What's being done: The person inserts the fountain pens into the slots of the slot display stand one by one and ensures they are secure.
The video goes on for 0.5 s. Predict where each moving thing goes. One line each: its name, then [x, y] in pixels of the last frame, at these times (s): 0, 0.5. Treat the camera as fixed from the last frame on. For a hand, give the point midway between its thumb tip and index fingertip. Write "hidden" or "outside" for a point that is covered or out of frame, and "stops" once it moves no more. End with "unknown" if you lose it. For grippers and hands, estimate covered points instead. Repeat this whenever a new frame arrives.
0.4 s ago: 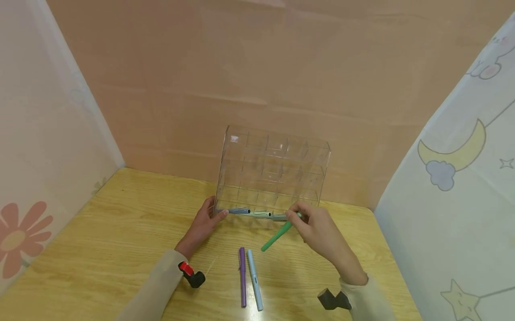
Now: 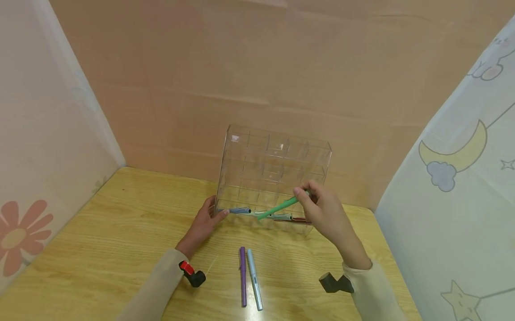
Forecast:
green fountain pen: [283, 205] [274, 186]
right hand: [299, 197] [292, 179]

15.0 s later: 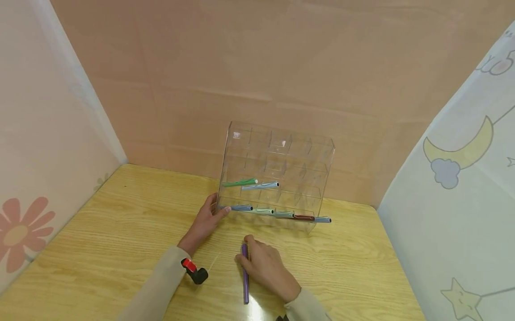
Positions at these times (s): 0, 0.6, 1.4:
purple fountain pen: [245, 274] [248, 275] [266, 257]
right hand: [243, 254] [246, 253] [267, 233]

